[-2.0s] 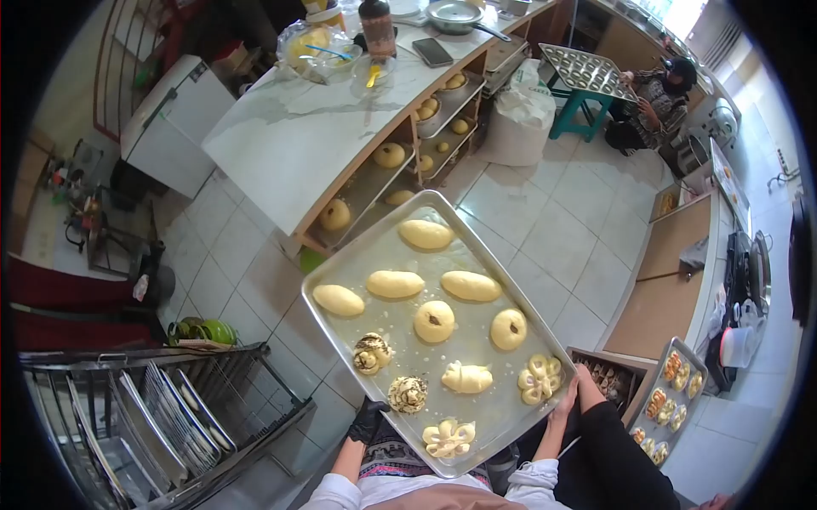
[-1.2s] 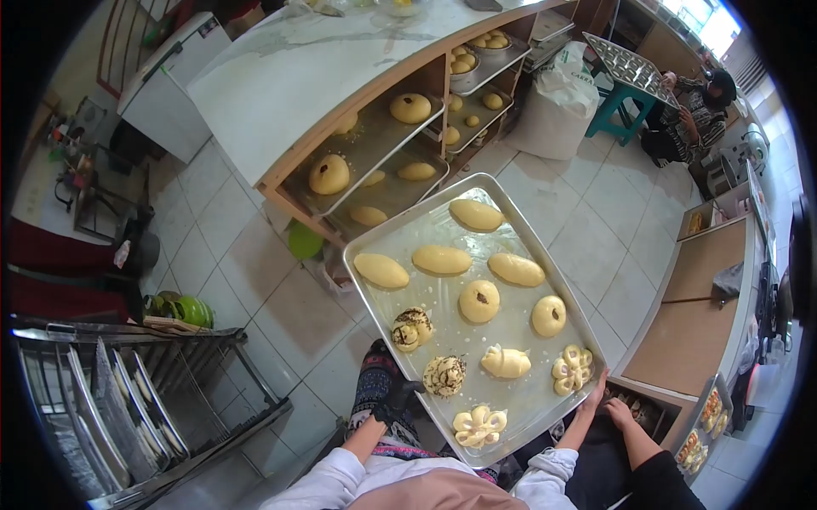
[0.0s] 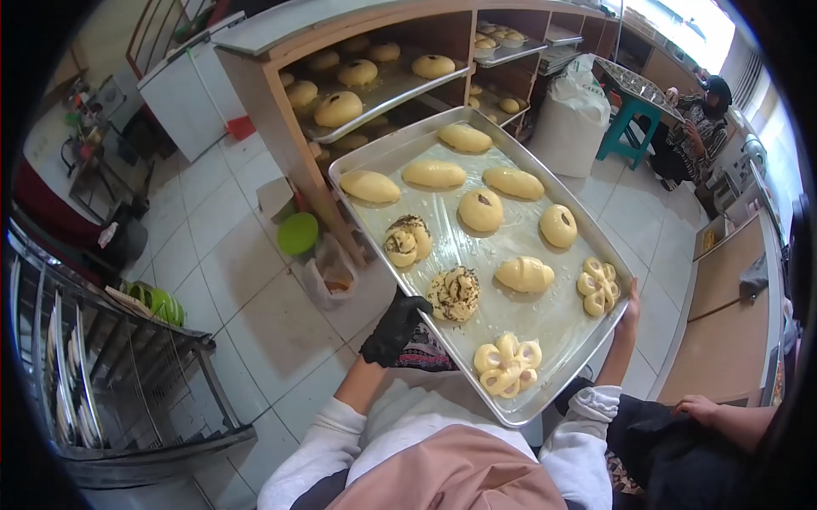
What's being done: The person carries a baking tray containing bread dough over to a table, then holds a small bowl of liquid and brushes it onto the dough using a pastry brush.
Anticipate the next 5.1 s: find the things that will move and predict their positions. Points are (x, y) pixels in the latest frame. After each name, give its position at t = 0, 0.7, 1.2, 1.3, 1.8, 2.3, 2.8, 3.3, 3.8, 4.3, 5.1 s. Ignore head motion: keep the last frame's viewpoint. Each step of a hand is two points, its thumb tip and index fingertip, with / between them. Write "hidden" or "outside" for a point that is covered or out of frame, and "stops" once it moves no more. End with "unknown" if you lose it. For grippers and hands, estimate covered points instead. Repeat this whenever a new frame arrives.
metal baking tray with assorted shaped dough: (483, 255) (478, 243) (477, 244) (476, 243) (470, 239) (464, 233) (462, 233) (463, 235) (485, 247) (487, 254) (507, 265)
left hand: (426, 315)/(430, 300) (427, 310)/(427, 294) (422, 314)/(422, 301) (425, 310)/(426, 294) (420, 306)/(418, 286) (416, 307)/(414, 287) (446, 351)/(451, 336) (471, 378)/(478, 357) (470, 377)/(478, 353) (461, 373)/(464, 351) (469, 371)/(472, 346)
right hand: (637, 275)/(618, 268) (633, 267)/(614, 259) (632, 261)/(612, 255) (630, 260)/(610, 254) (624, 256)/(605, 250) (620, 251)/(602, 245) (614, 250)/(597, 245) (612, 249)/(595, 246) (608, 244)/(593, 235) (599, 236)/(586, 226) (555, 298)/(545, 292)

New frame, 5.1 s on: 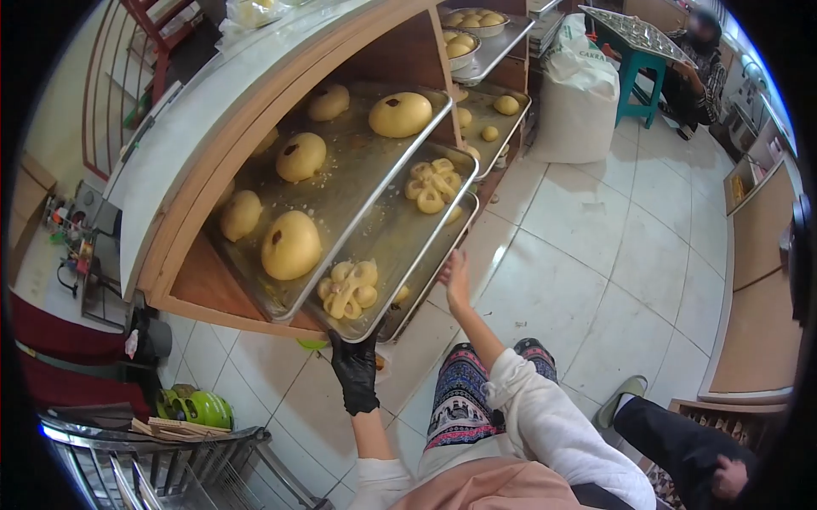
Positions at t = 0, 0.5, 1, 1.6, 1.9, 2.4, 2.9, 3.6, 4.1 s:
metal baking tray with oval dough rolls: (421, 265) (408, 257) (410, 263) (435, 284) (460, 293) (486, 322) (537, 370) (608, 377) (733, 311)
left hand: (329, 331)/(342, 310) (320, 336)/(335, 314) (355, 369)/(368, 358) (350, 334)/(358, 317) (363, 335)/(366, 320) (409, 371)/(416, 347) (456, 413)/(467, 391) (490, 413)/(496, 407) (592, 339)/(595, 331)
right hand: (458, 250)/(460, 252) (428, 260)/(434, 253) (466, 282)/(464, 278) (539, 329)/(532, 321) (569, 340)/(560, 334) (615, 364)/(606, 367) (646, 434)/(635, 432) (679, 496)/(674, 477) unknown

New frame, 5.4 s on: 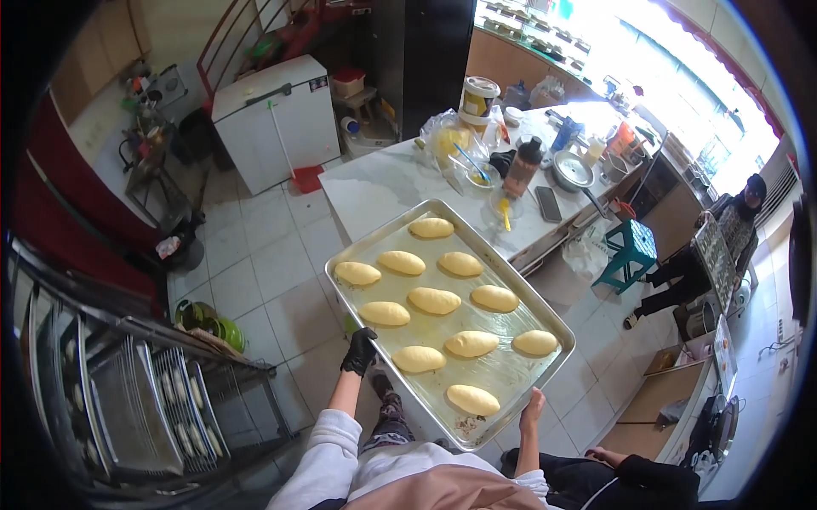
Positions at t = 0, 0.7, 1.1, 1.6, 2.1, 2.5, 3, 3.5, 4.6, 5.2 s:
metal baking tray with oval dough rolls: (444, 312) (404, 249) (399, 248) (398, 230) stops
small clear glass bowl: (506, 209) (506, 209) (506, 209) (506, 209) (506, 209) (502, 208) (510, 203) (466, 215) (400, 194) (407, 210)
yellow pastry brush: (506, 214) (506, 214) (506, 214) (506, 214) (506, 214) (506, 214) (510, 222) (477, 238) (412, 137) (407, 141)
left hand: (369, 329)/(372, 327) (339, 253)/(334, 243) (331, 247)/(328, 238) (439, 209)/(445, 202) (475, 181)/(480, 176) (488, 211)/(481, 202) (493, 200)/(486, 196) (456, 207)/(456, 205) (392, 193)/(385, 191) (420, 214)/(396, 205)
right hand: (539, 383)/(527, 389) (472, 309)/(467, 321) (483, 289)/(473, 303) (529, 166)/(531, 172) (520, 36)/(522, 38) (522, 210)/(522, 213) (529, 206)/(527, 201) (514, 193)/(497, 178) (417, 130)/(415, 134) (409, 136)/(407, 138)

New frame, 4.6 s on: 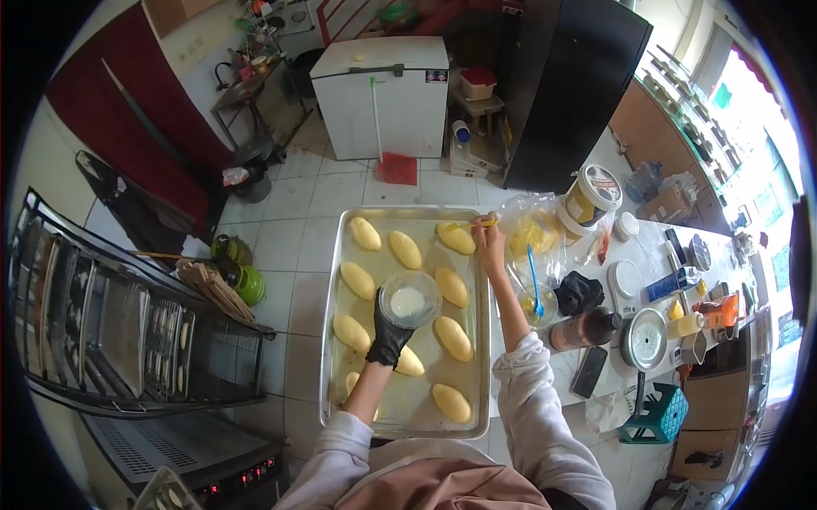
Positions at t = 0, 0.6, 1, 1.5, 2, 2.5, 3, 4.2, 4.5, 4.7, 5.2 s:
small clear glass bowl: (410, 300) (411, 319) (413, 322) (415, 326) (417, 330) (415, 300) (371, 284) (354, 310) (361, 317) (365, 313) (372, 289)
yellow pastry brush: (470, 226) (465, 223) (483, 241) (494, 245) (493, 253) (458, 315) (430, 235) (407, 240) (425, 241) (439, 258) (398, 292)
left hand: (399, 296)/(401, 282) (423, 331)/(405, 305) unknown
right hand: (481, 219)/(477, 221) (470, 219)/(469, 218) (488, 235)/(488, 234) (502, 239)/(499, 239) (502, 255)/(499, 253) (477, 309)/(472, 306) (448, 229)/(446, 229) (412, 234)/(417, 232) (434, 235)/(438, 236) (446, 250)/(450, 252) (408, 288)/(414, 285)

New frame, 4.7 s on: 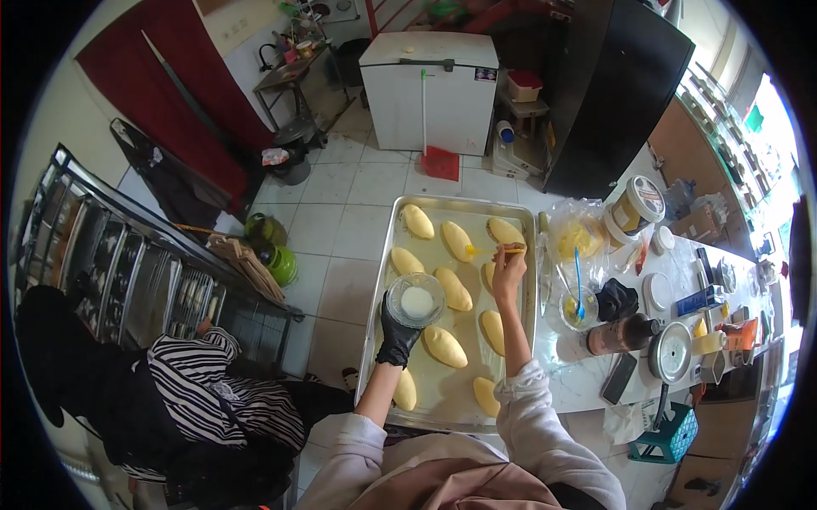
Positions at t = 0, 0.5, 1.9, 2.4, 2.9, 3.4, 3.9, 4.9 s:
small clear glass bowl: (416, 300) (428, 275) (372, 288) (388, 291) (390, 293) (400, 280) (385, 268) (366, 286)
yellow pastry brush: (495, 251) (461, 279) (434, 211) (448, 229) (451, 235) (428, 286) (444, 230) (416, 256)
left hand: (391, 292)/(409, 281) (393, 261)/(423, 253) (338, 282)/(366, 270) (352, 285)/(379, 273) (356, 287)/(383, 275) (364, 270)/(391, 259) (352, 259)/(379, 248) (336, 277)/(361, 266)
right hand: (502, 244)/(505, 246) (470, 276)/(476, 274) (442, 208)/(446, 208) (444, 224)/(447, 223) (459, 229)/(464, 232) (446, 278)/(455, 274) (455, 223)/(459, 222) (423, 252)/(429, 249)

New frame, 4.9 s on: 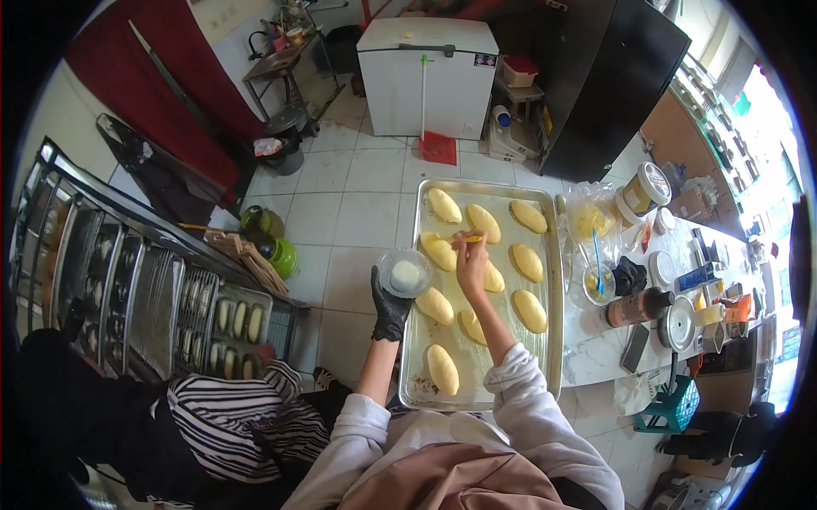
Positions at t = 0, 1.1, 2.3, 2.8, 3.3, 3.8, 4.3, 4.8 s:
small clear glass bowl: (405, 273) (421, 275) (422, 301) (408, 299) (399, 300) (417, 296) (425, 296) (398, 296)
yellow pastry brush: (457, 240) (461, 270) (465, 236) (459, 270) (481, 262) (507, 262) (486, 258) (504, 274)
left hand: (373, 266)/(397, 253) (389, 270)/(409, 255) (388, 301)/(408, 285) (374, 305)/(394, 284) (368, 307)/(387, 285) (385, 300)/(406, 280) (391, 295)/(413, 278) (366, 294)/(390, 279)
right hand: (464, 236)/(470, 233) (477, 262)/(481, 261) (475, 228)/(479, 228) (468, 271)/(471, 267) (496, 264)/(499, 262) (527, 264)/(528, 264) (497, 252)/(499, 257) (516, 277)/(517, 281)

